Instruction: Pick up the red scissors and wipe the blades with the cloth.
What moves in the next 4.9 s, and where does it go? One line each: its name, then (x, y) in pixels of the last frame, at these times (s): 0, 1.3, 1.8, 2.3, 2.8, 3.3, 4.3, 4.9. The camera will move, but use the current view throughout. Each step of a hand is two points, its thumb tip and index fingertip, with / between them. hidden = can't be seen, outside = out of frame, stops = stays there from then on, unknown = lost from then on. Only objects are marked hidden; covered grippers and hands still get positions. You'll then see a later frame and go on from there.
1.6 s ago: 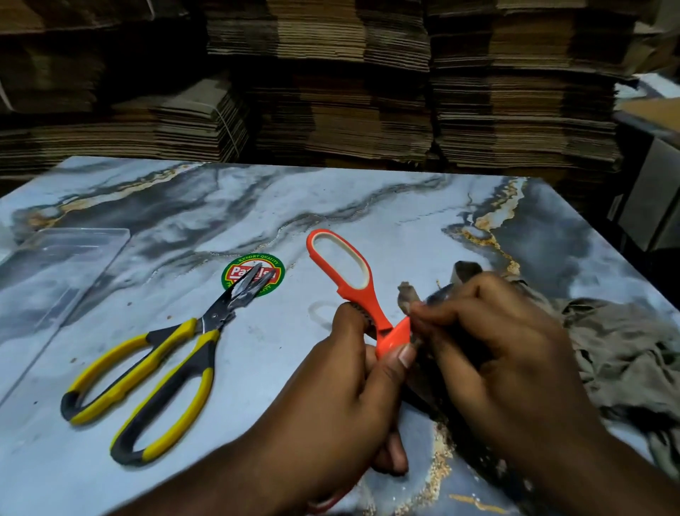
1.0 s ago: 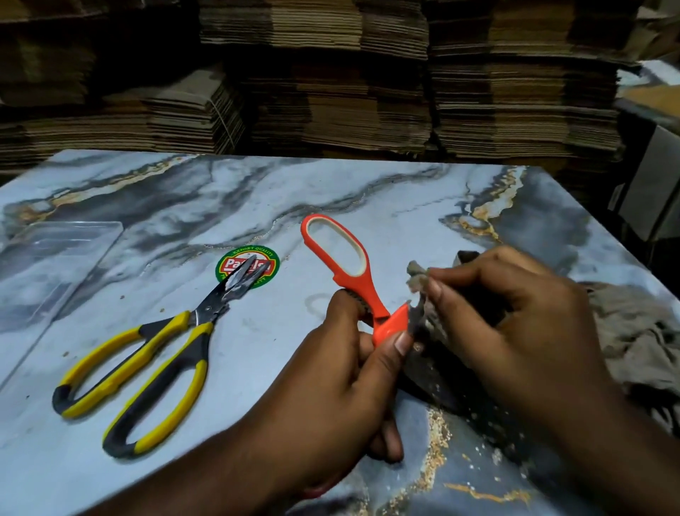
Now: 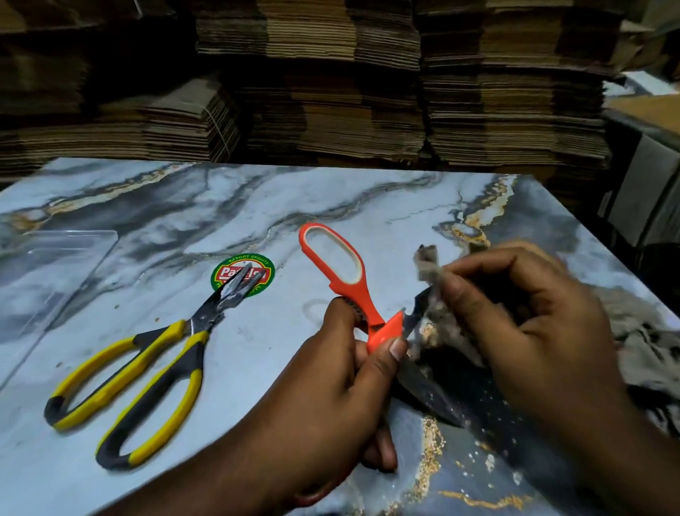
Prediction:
red-handled scissors: (386, 331) (382, 332) (384, 332) (386, 340) (398, 339) (395, 335) (381, 329) (381, 330)
grey-brown cloth: (622, 335) (566, 312) (585, 321) (583, 325) (583, 314) (636, 335) (573, 318) (571, 317)
left hand: (405, 349)/(398, 345) (399, 349)/(394, 341) (403, 345)/(392, 347) (406, 350)/(394, 346) (415, 354)/(397, 344) (409, 351)/(395, 349) (395, 342)/(388, 348) (398, 342)/(381, 341)
right hand: (444, 280)/(452, 276) (411, 302)/(411, 301) (419, 311)/(411, 291) (409, 321)/(391, 296) (418, 303)/(402, 305) (484, 243)/(473, 238) (414, 322)/(406, 305) (413, 308)/(401, 300)

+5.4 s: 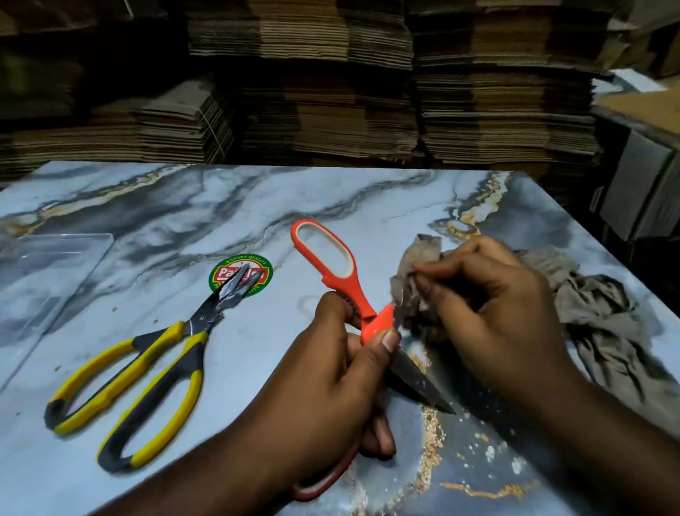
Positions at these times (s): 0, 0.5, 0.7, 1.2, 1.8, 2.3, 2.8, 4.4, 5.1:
red-handled scissors: (377, 323) (378, 325) (382, 323) (384, 324) (394, 323) (363, 335) (356, 328) (353, 292) (360, 290)
grey-brown cloth: (568, 298) (546, 290) (582, 287) (578, 277) (612, 289) (623, 293) (597, 290) (521, 295) (535, 294)
left hand: (389, 336)/(376, 337) (395, 337)/(384, 343) (394, 338)/(381, 338) (395, 338)/(383, 340) (411, 332)/(400, 322) (354, 329)/(354, 315) (341, 309)/(290, 291) (354, 311)/(359, 299) (352, 301)/(367, 303)
right hand: (424, 281)/(416, 276) (405, 313)/(396, 309) (448, 263)/(441, 257) (450, 269)/(445, 266) (483, 249)/(479, 242) (487, 250)/(483, 245) (461, 267)/(457, 263) (398, 325)/(390, 308) (407, 314)/(401, 300)

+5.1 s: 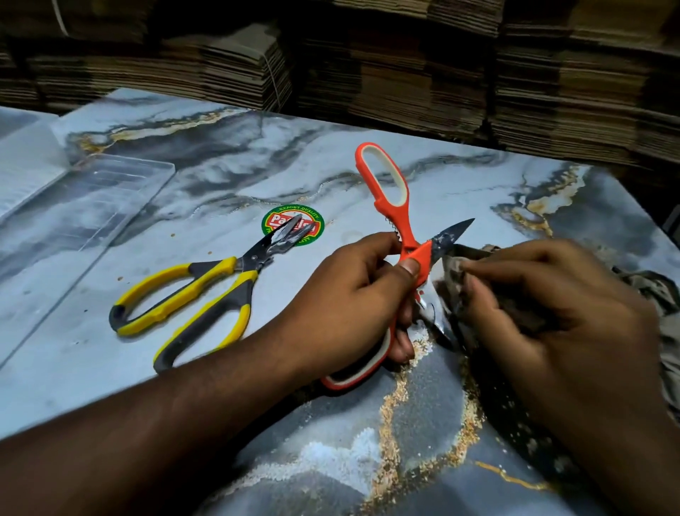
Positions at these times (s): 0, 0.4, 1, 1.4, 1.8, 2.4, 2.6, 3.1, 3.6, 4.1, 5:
red-handled scissors: (419, 256) (417, 259) (416, 263) (420, 258) (406, 260) (405, 259) (406, 256) (405, 260) stops
grey-brown cloth: (632, 289) (596, 287) (597, 292) (596, 289) (594, 288) (604, 289) (601, 287) (600, 291) (608, 292) (609, 294) (611, 302)
left hand: (408, 266)/(422, 271) (406, 266)/(415, 284) (404, 268)/(414, 285) (407, 262)/(419, 276) (402, 260)/(409, 282) (401, 259)/(409, 280) (404, 258)/(413, 277) (401, 264)/(412, 285) (404, 264)/(407, 286) (405, 262)/(409, 283) (404, 268)/(404, 292)
right hand: (468, 288)/(464, 274) (438, 301)/(438, 294) (441, 305)/(439, 295) (447, 290)/(442, 277) (440, 303)/(431, 289) (434, 299)/(426, 286) (441, 302)/(427, 283) (440, 314)/(431, 300) (443, 303)/(424, 290) (461, 310)/(434, 297) (476, 322)/(449, 310)

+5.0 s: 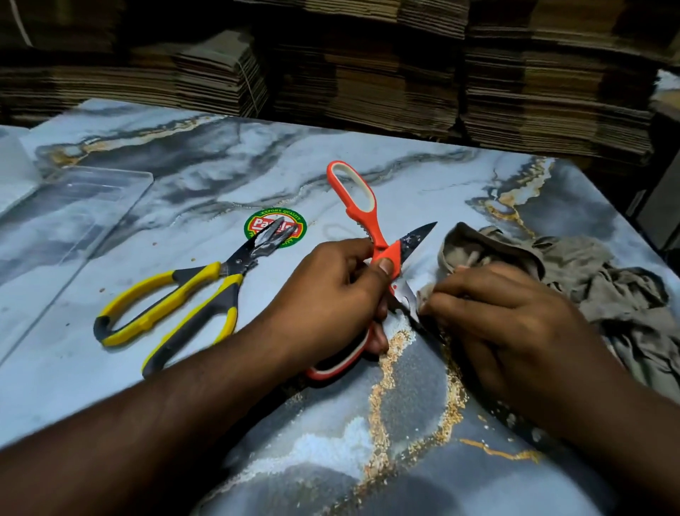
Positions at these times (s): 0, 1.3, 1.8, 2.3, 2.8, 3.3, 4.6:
grey-brown cloth: (574, 282) (602, 291) (591, 278) (569, 290) (568, 297) (569, 308) (580, 301)
right hand: (456, 310)/(430, 300) (458, 333)/(431, 326) (450, 304)/(433, 289) (431, 309)/(415, 300) (440, 330)/(416, 320) (431, 335)/(396, 319) (421, 311)/(405, 299)

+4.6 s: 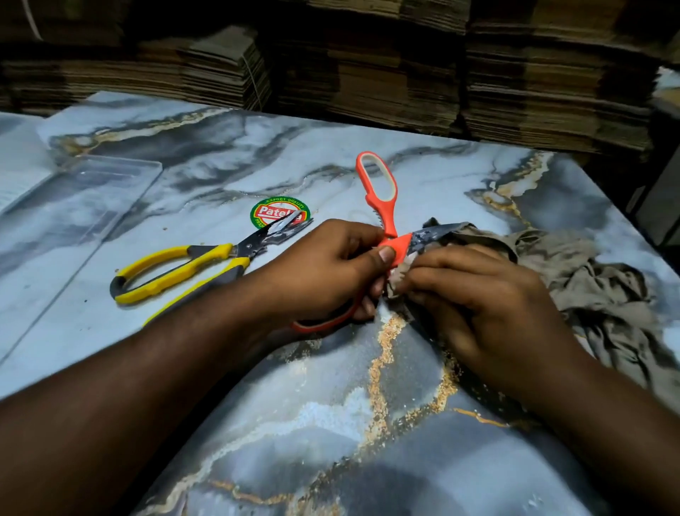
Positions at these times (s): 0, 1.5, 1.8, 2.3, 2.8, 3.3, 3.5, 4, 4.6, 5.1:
red-handled scissors: (396, 247) (400, 254) (401, 254) (397, 251) (390, 238) (383, 216) (389, 208) (401, 211) (385, 210) (380, 215)
grey-brown cloth: (568, 279) (563, 279) (549, 276) (566, 272) (559, 281) (574, 264) (592, 277) (582, 277) (611, 262) (611, 269)
left hand: (387, 253)/(390, 278) (392, 254)/(386, 282) (392, 253)/(387, 280) (387, 249)/(382, 278) (392, 238)/(380, 271) (383, 221)/(379, 251) (390, 216)/(388, 242) (399, 222)/(398, 246) (384, 214)/(384, 239) (386, 216)/(373, 239)
right hand: (420, 291)/(404, 280) (440, 314)/(411, 308) (454, 338)/(423, 335) (487, 317)/(473, 307) (453, 349)/(453, 353) (459, 280)/(453, 267) (462, 280)/(441, 289) (473, 273)/(478, 307) (503, 250)/(494, 248) (491, 285)/(497, 287)

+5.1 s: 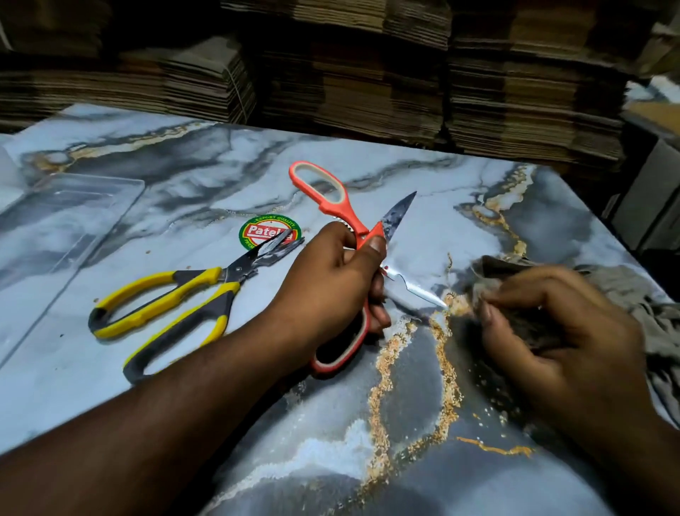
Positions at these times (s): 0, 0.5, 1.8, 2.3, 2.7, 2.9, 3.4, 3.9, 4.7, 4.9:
red-handled scissors: (373, 236) (370, 239) (392, 258) (396, 259) (398, 262) (394, 259) (398, 258) (394, 258) (396, 256) (394, 252)
grey-brown cloth: (606, 293) (604, 311) (576, 306) (607, 319) (584, 312) (575, 309) (577, 313) (582, 311) (577, 314) (590, 314)
left hand: (379, 237)/(367, 261) (377, 237)/(369, 264) (388, 255)/(381, 279) (392, 257)/(382, 281) (392, 259)/(380, 283) (390, 257)/(380, 282) (393, 256)/(384, 282) (392, 255)/(379, 280) (398, 248)/(384, 274) (393, 247)/(381, 272)
right hand: (488, 308)/(493, 309) (465, 313)/(473, 317) (417, 295)/(408, 284) (450, 271)/(449, 261) (435, 303)/(432, 293) (424, 291)/(417, 278) (438, 299)/(419, 294) (447, 307)/(446, 318) (418, 313)/(404, 304) (432, 293)/(423, 285)

